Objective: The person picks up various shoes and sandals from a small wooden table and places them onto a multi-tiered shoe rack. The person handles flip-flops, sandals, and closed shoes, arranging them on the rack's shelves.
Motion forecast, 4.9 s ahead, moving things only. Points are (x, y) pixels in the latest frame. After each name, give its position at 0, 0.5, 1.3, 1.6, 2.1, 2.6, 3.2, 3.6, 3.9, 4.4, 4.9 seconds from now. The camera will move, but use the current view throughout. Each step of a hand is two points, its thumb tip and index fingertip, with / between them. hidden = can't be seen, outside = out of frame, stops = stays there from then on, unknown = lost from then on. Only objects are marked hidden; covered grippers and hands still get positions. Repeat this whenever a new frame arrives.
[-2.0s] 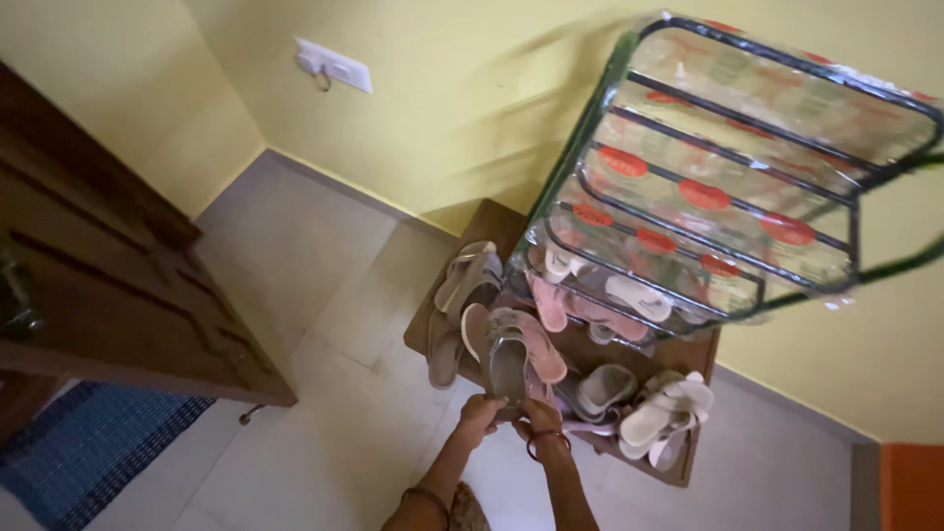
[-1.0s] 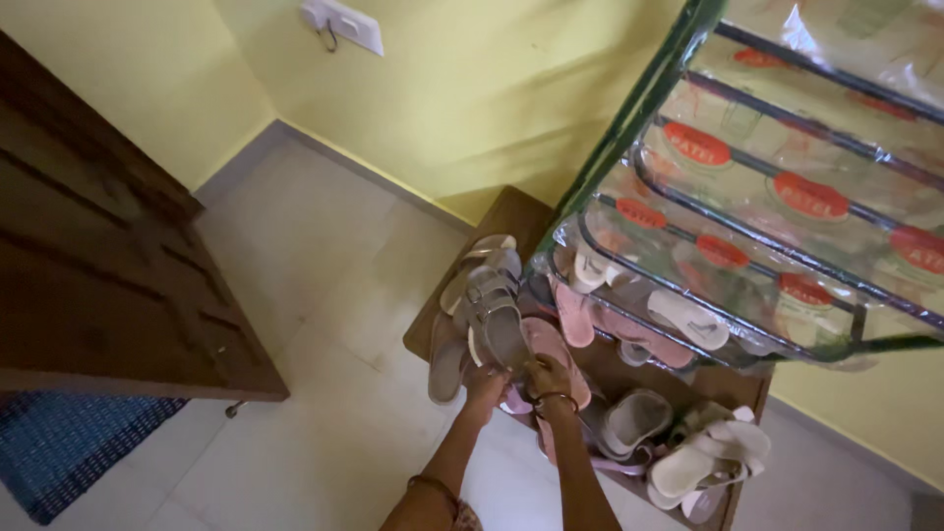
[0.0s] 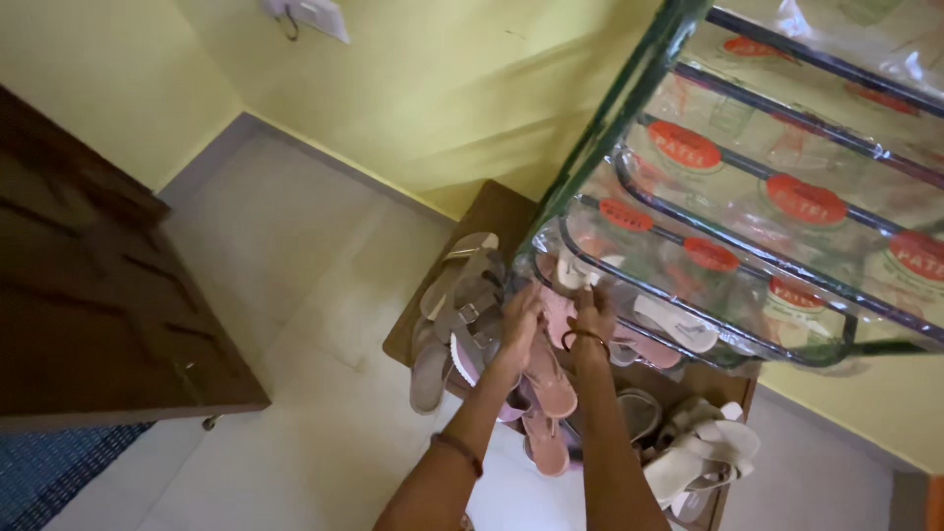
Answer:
cream block-heel sandal: (575, 267) (574, 272) (556, 357) (555, 413) (587, 447) (665, 473) (739, 473) (771, 453) (764, 416) (739, 390) (724, 388)
left hand: (539, 298)/(537, 286) (562, 279)/(559, 267) (539, 402)/(542, 398) (532, 450)/(534, 439) (560, 480)/(560, 471) (632, 492)/(635, 487) (706, 490)/(697, 482) (747, 483)/(741, 471) (750, 453)/(750, 433) (730, 432)/(728, 422) (712, 451)/(712, 444)
right hand: (585, 288)/(586, 288) (577, 281)/(578, 281) (557, 407)/(558, 399) (550, 457)/(552, 452) (578, 494)/(580, 487) (651, 514)/(646, 502) (728, 511)/(716, 504) (765, 479)/(760, 476) (759, 437)/(755, 436) (736, 407)/(730, 414) (704, 432)/(700, 423)

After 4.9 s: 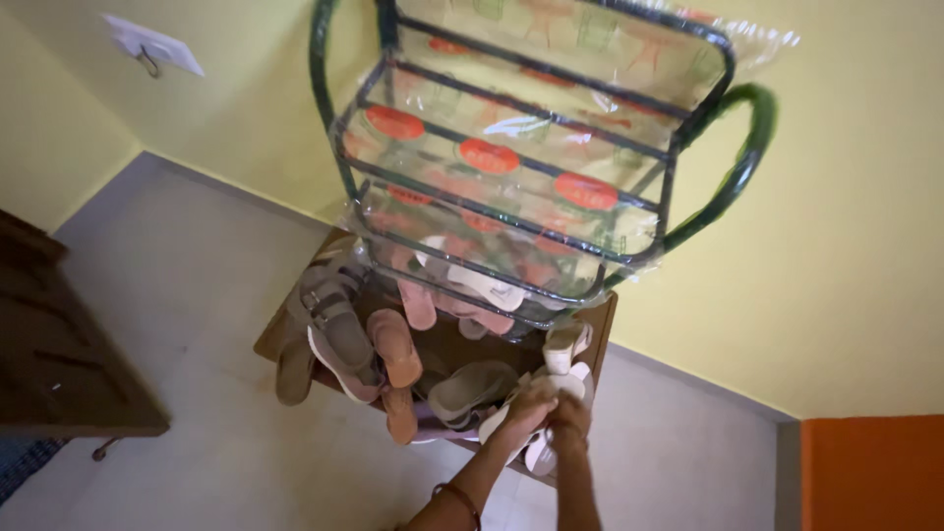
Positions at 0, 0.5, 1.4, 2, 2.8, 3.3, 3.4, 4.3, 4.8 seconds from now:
cream block-heel sandal: (478, 283) (478, 283) (478, 283) (478, 283) (478, 283) (478, 283) (462, 287) (457, 317) (424, 395)
left hand: (556, 401)/(558, 395) (533, 430)/(536, 424) (479, 406)/(485, 392) (478, 380)/(483, 367) (509, 318)/(512, 313) (484, 324)/(481, 313) (481, 327)/(478, 315) (454, 339)/(441, 335) (449, 421)/(454, 419)
right hand: (556, 387)/(556, 381) (542, 422)/(530, 418) (489, 406)/(495, 392) (487, 377)/(492, 362) (514, 306)/(521, 299) (499, 298)/(509, 284) (493, 299)/(509, 280) (470, 336)/(473, 347) (451, 424)/(448, 426)

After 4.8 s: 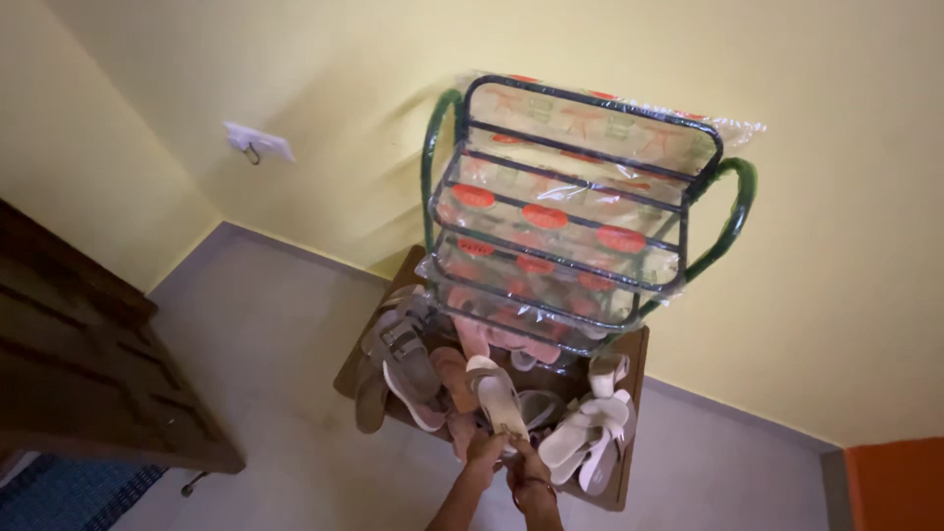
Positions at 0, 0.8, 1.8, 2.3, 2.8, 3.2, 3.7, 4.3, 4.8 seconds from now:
cream block-heel sandal: (497, 398) (487, 433) (510, 438) (463, 394) (468, 372) (456, 371) (461, 371) (455, 379) (455, 379)
left hand: (512, 428)/(515, 428) (504, 455)/(505, 462) (520, 466)/(521, 473) (482, 417)/(486, 418) (481, 412)/(471, 390) (472, 403)/(476, 394) (473, 412)/(470, 400) (481, 420)/(484, 421) (508, 406)/(512, 407)
right hand: (515, 430)/(512, 433) (508, 457)/(505, 468) (524, 469)/(518, 474) (487, 416)/(486, 422) (486, 409)/(485, 418) (476, 402)/(474, 409) (476, 413)/(476, 412) (479, 420)/(476, 419) (510, 406)/(513, 397)

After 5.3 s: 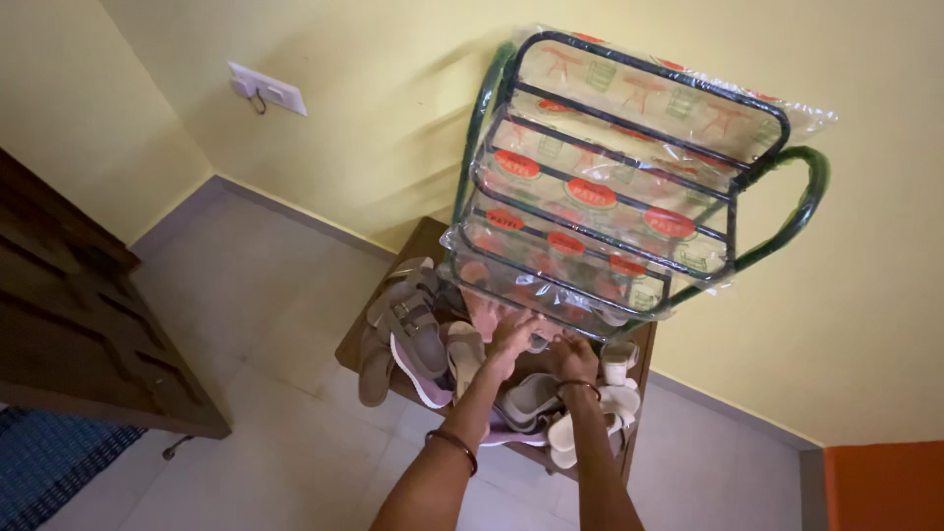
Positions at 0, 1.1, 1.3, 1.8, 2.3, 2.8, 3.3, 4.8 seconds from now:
beige flip-flop: hidden hidden hidden hidden hidden (577, 314) (542, 336) (545, 413)
left hand: (539, 318)/(540, 316) (566, 328)/(566, 331) (574, 322)/(567, 328) (575, 312)/(572, 311) (569, 312)/(565, 313) (565, 310)/(564, 316) (556, 358)/(554, 364) (536, 430)/(538, 429)
right hand: (560, 337)/(564, 329) (572, 342)/(578, 330) (575, 338)/(582, 328) (578, 321)/(588, 315) (566, 317)/(576, 314) (569, 331)/(574, 315) (548, 369)/(556, 360) (542, 458)/(539, 455)

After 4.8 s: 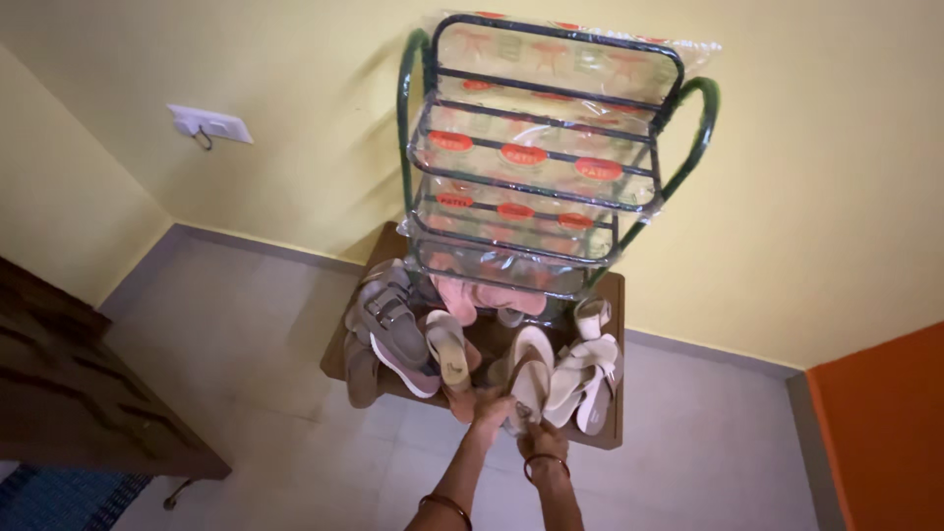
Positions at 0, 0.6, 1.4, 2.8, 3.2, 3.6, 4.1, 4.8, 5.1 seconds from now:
beige flip-flop: (528, 378) (578, 370) stops
pink flip-flop: (510, 298) (510, 298) (510, 298) (506, 298) (508, 299) (512, 309) (516, 327) (441, 328) (428, 338)
left hand: (519, 392)/(521, 391) (545, 399)/(552, 401) (536, 416)/(543, 408) (516, 300)/(519, 295) (511, 298)/(516, 296) (501, 302)/(504, 304) (501, 322)/(501, 318) (464, 357)/(462, 351) (445, 369)/(449, 356)
right hand: (528, 416)/(526, 414) (559, 399)/(576, 399) (541, 409)/(556, 403) (541, 308)/(556, 299) (538, 302)/(542, 297) (542, 317)/(550, 319) (556, 351)/(574, 343) (467, 367)/(480, 350) (455, 380)/(473, 364)

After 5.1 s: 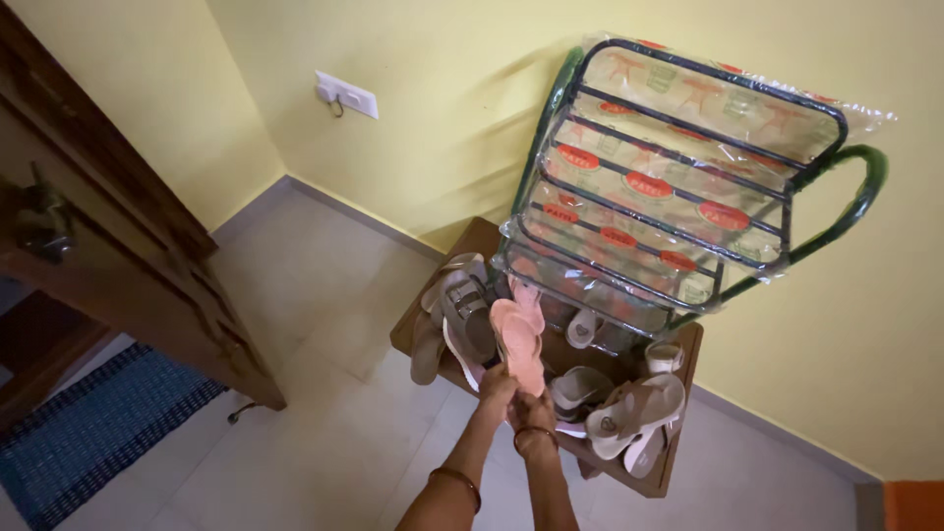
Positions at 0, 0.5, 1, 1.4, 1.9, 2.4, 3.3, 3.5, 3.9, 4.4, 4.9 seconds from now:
pink flip-flop: (518, 347) (507, 349) (486, 362) (522, 373) (572, 391) (561, 396) stops
left hand: (514, 378)/(520, 366) (503, 380)/(507, 369) (481, 400)/(486, 392) (505, 406)/(507, 404) (533, 418)/(537, 420) (538, 420)/(539, 421) (540, 313)/(542, 322) (538, 293)/(547, 306) (525, 289)/(542, 296) (518, 296)/(530, 304) (514, 294)/(526, 306)
right hand: (523, 391)/(540, 379) (516, 392)/(522, 381) (490, 411)/(497, 397) (511, 414)/(520, 404) (535, 418)/(540, 413) (526, 435)/(524, 427) (550, 377)/(551, 363) (581, 337)/(575, 330) (591, 328)/(591, 323) (591, 326)/(584, 324) (583, 332)/(582, 327)

